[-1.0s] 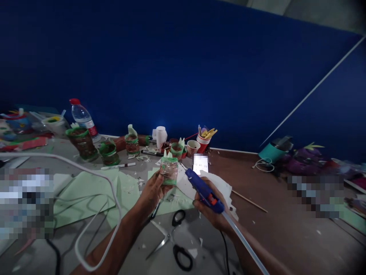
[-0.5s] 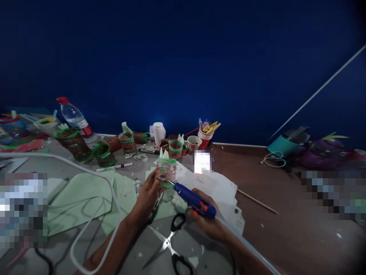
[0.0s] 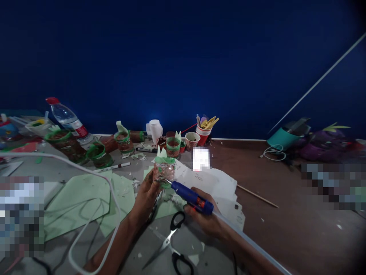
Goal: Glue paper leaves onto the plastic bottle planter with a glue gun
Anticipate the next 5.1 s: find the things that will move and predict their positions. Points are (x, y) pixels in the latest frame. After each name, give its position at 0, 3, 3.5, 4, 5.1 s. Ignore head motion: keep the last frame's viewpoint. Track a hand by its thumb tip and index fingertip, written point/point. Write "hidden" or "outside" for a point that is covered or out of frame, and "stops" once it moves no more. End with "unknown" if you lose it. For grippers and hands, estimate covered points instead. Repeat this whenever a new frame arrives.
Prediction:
small plastic bottle planter with green trim: (165, 171) (164, 170) (165, 172) (161, 170) (157, 170)
blue hot glue gun: hidden (195, 195) (191, 197) hidden (230, 206)
left hand: (158, 178)/(159, 167) (156, 177)/(158, 166) (159, 178)/(160, 167) (154, 174)/(159, 165) (149, 176)/(156, 165)

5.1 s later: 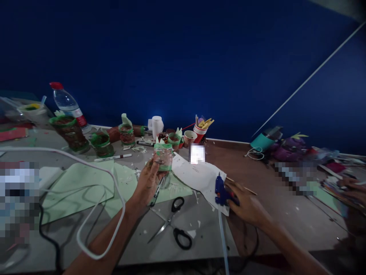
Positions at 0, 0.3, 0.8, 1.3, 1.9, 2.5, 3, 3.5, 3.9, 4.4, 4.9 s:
small plastic bottle planter with green trim: (164, 157) (164, 158) (163, 158) (167, 160) (170, 161) stops
left hand: (158, 161)/(161, 154) (159, 161)/(162, 154) (157, 162)/(160, 153) (162, 163)/(163, 157) (164, 166)/(163, 158) (165, 167)/(164, 159) (171, 172)/(166, 160) unknown
right hand: (229, 197)/(223, 183) (201, 182)/(195, 179) (177, 184)/(174, 186) (179, 169)/(175, 167) (176, 170)/(179, 162) (175, 169)/(179, 160) (176, 169)/(179, 161) stops

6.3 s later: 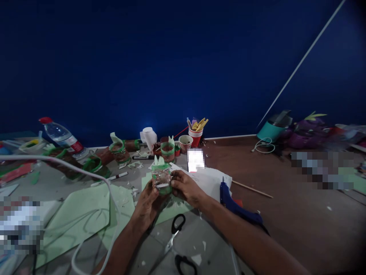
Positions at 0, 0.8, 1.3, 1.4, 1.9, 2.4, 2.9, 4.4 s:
small plastic bottle planter with green trim: (162, 179) (163, 178) (165, 179) (164, 179) (165, 178) (143, 171) (140, 171) (135, 170)
small pale paper leaf strip: (162, 186) (163, 185) (169, 185) (169, 185) (169, 185) (146, 177) (144, 177) (136, 174)
black pen: hidden hidden hidden hidden hidden (156, 202) (155, 207) (165, 203)
left hand: (159, 187)/(162, 177) (161, 190)/(160, 176) (166, 193)/(159, 177) (166, 194)/(157, 177) (165, 194)/(158, 178) (144, 181)/(141, 174) (140, 180)/(139, 172) (133, 177)/(136, 170)
right hand: (169, 182)/(172, 176) (167, 185)/(171, 175) (164, 189)/(167, 177) (164, 189)/(166, 178) (164, 189)/(166, 178) (175, 173)/(172, 174) (163, 203)/(156, 199) (167, 199)/(157, 190)

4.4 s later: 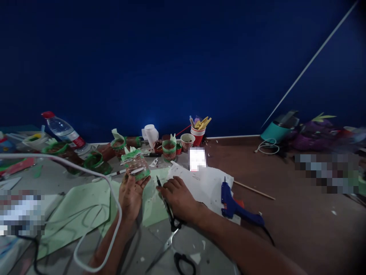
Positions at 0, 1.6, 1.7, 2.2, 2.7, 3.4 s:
small plastic bottle planter with green trim: (136, 167) (144, 169) (144, 170) (147, 172) (147, 171) (151, 172)
red paintbrush: (182, 131) (182, 131) (172, 135) (165, 125) (160, 125) (202, 123)
small pale paper leaf strip: (137, 171) (146, 175) (147, 175) (150, 176) (150, 177) (154, 177)
black pen: (165, 202) (157, 208) stops
left hand: (134, 174)/(137, 167) (140, 175)/(142, 168) (140, 176)/(142, 169) (142, 177)/(144, 171) (142, 177)/(145, 171) (146, 179)/(147, 171)
right hand: (167, 197)/(158, 188) (173, 127)/(175, 124) (174, 128)/(176, 125) (170, 126)/(170, 123) (160, 126)/(161, 124) (196, 129)/(199, 128)

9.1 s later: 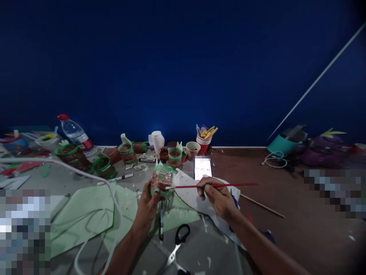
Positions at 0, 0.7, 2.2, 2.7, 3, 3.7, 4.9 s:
red paintbrush: (212, 186) (212, 184) (212, 180) (219, 180) (216, 180) stops
right hand: (205, 186)/(200, 186) (204, 184)/(199, 183) (209, 180)/(204, 179) stops

